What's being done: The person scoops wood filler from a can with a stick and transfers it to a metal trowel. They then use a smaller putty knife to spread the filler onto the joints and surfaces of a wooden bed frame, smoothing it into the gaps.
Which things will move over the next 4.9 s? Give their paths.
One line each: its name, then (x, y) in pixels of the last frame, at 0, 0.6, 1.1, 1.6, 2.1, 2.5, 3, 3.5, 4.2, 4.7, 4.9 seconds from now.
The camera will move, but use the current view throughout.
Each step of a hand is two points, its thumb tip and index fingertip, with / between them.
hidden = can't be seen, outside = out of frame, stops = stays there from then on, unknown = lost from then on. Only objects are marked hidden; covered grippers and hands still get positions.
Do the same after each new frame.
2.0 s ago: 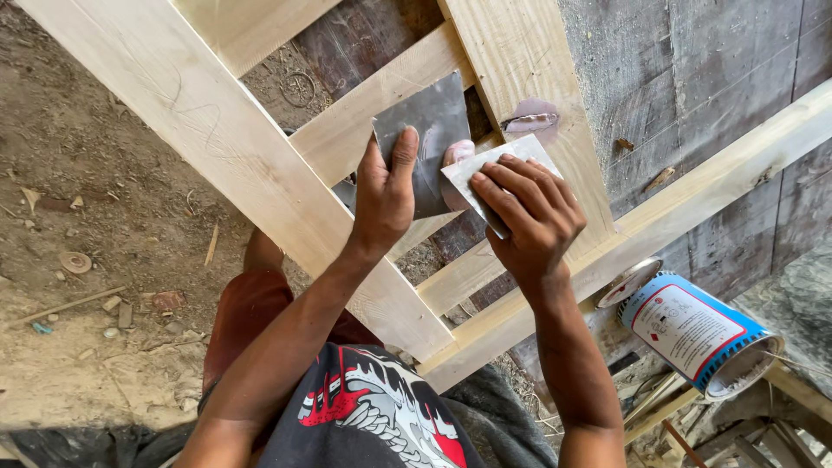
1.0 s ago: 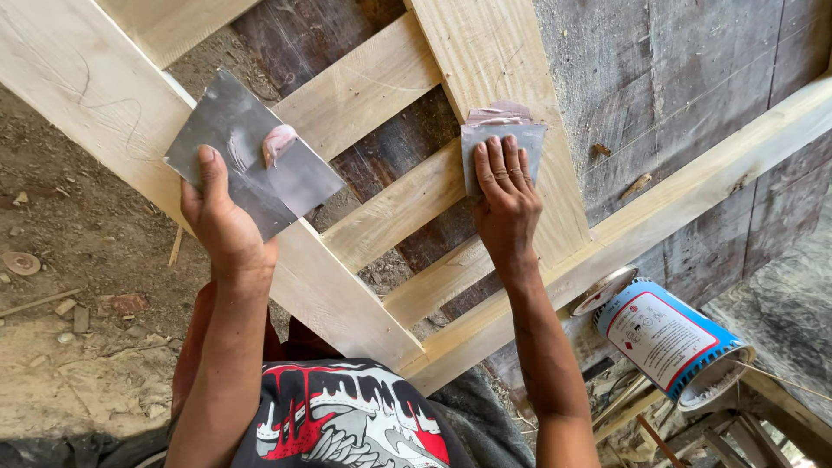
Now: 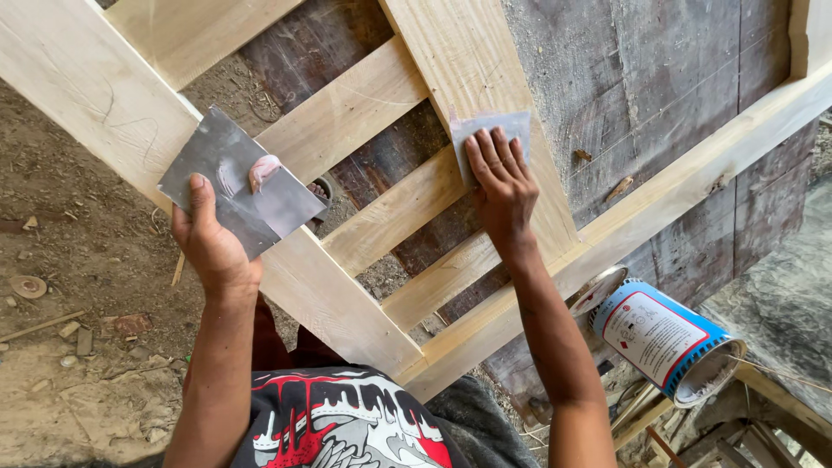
large metal trowel plate with pink filler: (241, 182) (258, 191) (316, 252) (230, 362) (247, 193) outside outside outside outside outside outside
small metal putty scraper: (491, 147) (506, 186) (467, 321) (382, 429) (342, 330) (518, 172) (484, 155) (457, 145) (489, 155) (514, 156) (500, 137)
left hand: (194, 177)/(201, 161) (215, 188)/(218, 164) (257, 254)/(282, 215) (124, 370)/(175, 314) (149, 147)/(207, 107) outside outside outside outside outside outside
right hand: (473, 157)/(468, 138) (493, 189)/(484, 181) (473, 333)/(478, 322) (401, 419)/(377, 420) (360, 339)/(331, 323) (532, 178)/(531, 165) (467, 158)/(492, 140) (423, 146)/(466, 126) (480, 165)/(505, 149) (512, 176)/(523, 165) (501, 141)/(506, 145)

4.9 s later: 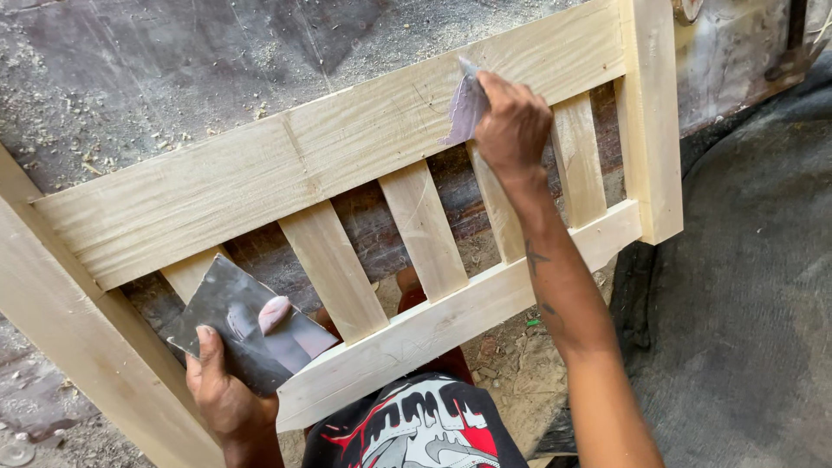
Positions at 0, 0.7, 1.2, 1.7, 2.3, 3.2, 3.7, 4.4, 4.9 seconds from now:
large metal trowel plate with pink filler: (252, 325) (230, 332) (216, 330) (250, 328) (560, 338) (775, 161) (629, 149) (547, 230) (563, 235)
small metal putty scraper: (474, 86) (474, 133) (463, 152) (532, 242) (674, 431) outside outside outside outside
left hand: (200, 332)/(215, 306) (184, 331)/(193, 308) (171, 326)/(179, 306) (193, 328)/(216, 306) (523, 356)/(549, 327) (769, 169)/(744, 157) (643, 185)/(591, 159) (545, 246)/(517, 233) (552, 255)/(525, 231)
right hand: (479, 88)/(483, 80) (464, 150)/(455, 125) (454, 172)/(445, 143) (534, 264)/(539, 239) (674, 458)/(674, 449) outside outside outside outside

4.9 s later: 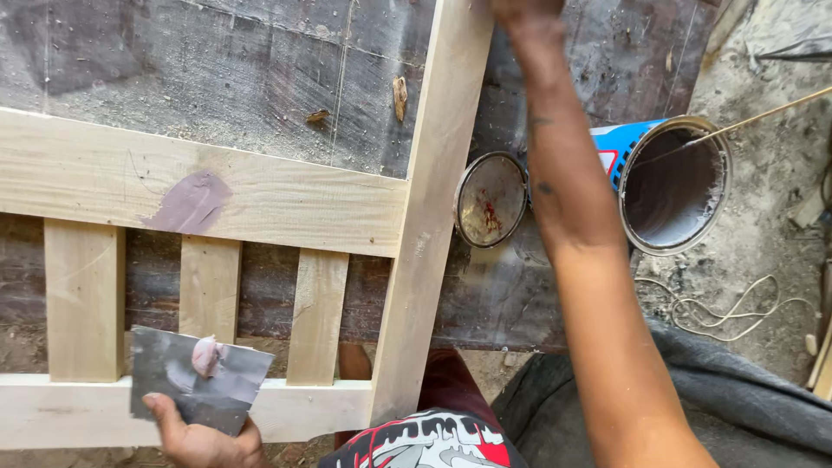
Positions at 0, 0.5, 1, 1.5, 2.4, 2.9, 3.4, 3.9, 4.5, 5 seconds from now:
large metal trowel plate with pink filler: (200, 378) (197, 391) (222, 391) (208, 386) (278, 353) (273, 348) (246, 348) (259, 377) (281, 458) outside
small metal putty scraper: (493, 6) outside outside (461, 16) outside outside (464, 23) outside (422, 313) outside
left hand: (136, 397)/(163, 351) (136, 415)/(177, 369) (165, 408)/(194, 369) (156, 400)/(192, 367) (227, 352)/(246, 317) (219, 348)/(237, 315) (194, 345)/(225, 310) (207, 366)/(229, 327) outside/(243, 422) outside
right hand: outside (543, 10)/(545, 3) outside outside/(446, 11) (511, 7)/outside (493, 22)/outside (441, 29)/(451, 22) outside (434, 328)/(427, 308) outside

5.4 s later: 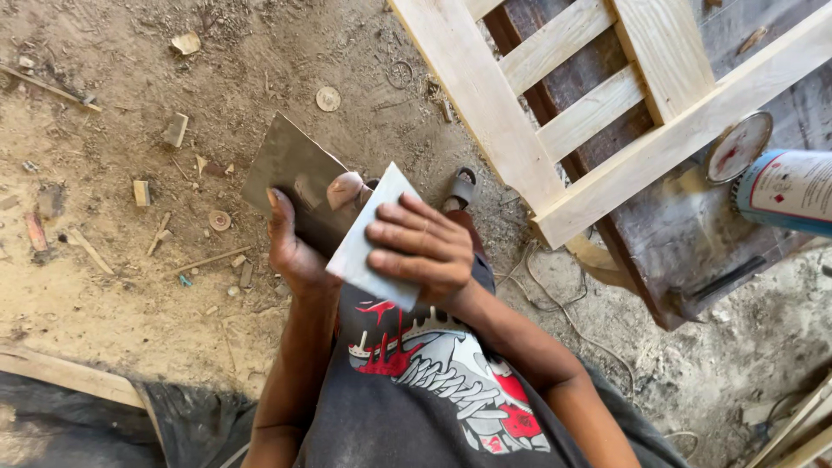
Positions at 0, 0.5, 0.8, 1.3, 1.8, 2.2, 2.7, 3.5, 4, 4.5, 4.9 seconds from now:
large metal trowel plate with pink filler: (309, 189) (218, 128) (174, 73) outside outside outside outside hidden hidden outside outside
small metal putty scraper: (383, 237) (382, 159) (401, 114) outside outside outside outside hidden outside outside outside
left hand: (265, 196)/(301, 163) (153, 132)/(188, 101) (104, 67)/(140, 45) outside outside outside outside unknown
right hand: (370, 268)/(368, 253) (408, 167)/(383, 150) (415, 131)/(399, 107) outside outside outside outside unknown

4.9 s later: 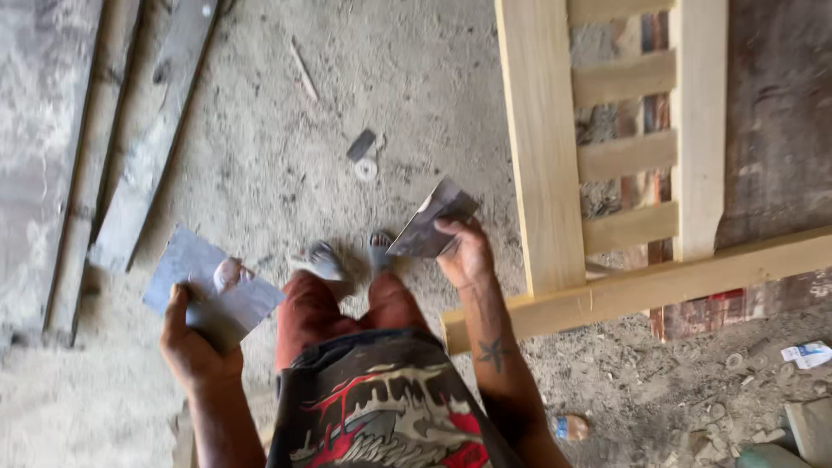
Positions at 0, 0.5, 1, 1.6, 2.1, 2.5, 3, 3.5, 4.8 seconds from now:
large metal trowel plate with pink filler: (212, 286) (148, 56) outside outside outside outside outside outside outside
small metal putty scraper: (433, 220) (417, 94) outside outside outside outside outside outside (571, 1)
left hand: (174, 295)/(188, 286) (99, 25)/(128, 28) outside outside outside outside outside outside outside
right hand: (442, 224)/(439, 206) (412, 107)/(417, 100) outside outside outside outside outside outside (582, 3)/(581, 0)

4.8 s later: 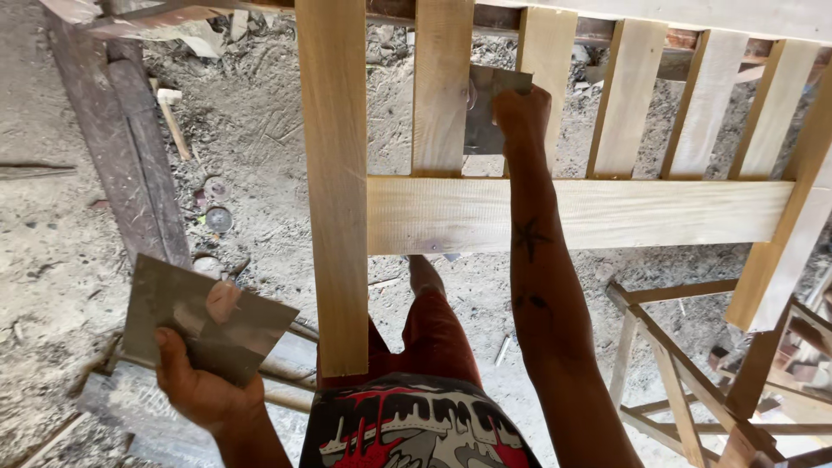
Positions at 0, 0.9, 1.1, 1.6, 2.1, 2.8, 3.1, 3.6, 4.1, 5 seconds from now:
large metal trowel plate with pink filler: (208, 319) (264, 307) (273, 316) (366, 373) (387, 436) outside outside outside outside outside
small metal putty scraper: (497, 110) (435, 97) (426, 164) (488, 315) (573, 310) (444, 429) (420, 453) outside outside (579, 415)
left hand: (153, 335)/(177, 305) (213, 320)/(225, 287) (222, 339)/(234, 300) (300, 407)/(319, 356) outside/(341, 424) outside outside outside outside outside
right hand: (506, 98)/(500, 97) (444, 115)/(430, 109) (445, 184)/(424, 175) (498, 319)/(490, 310) (583, 316)/(576, 305) (455, 432)/(451, 418) (427, 458)/(420, 443) outside outside (579, 417)/(578, 417)

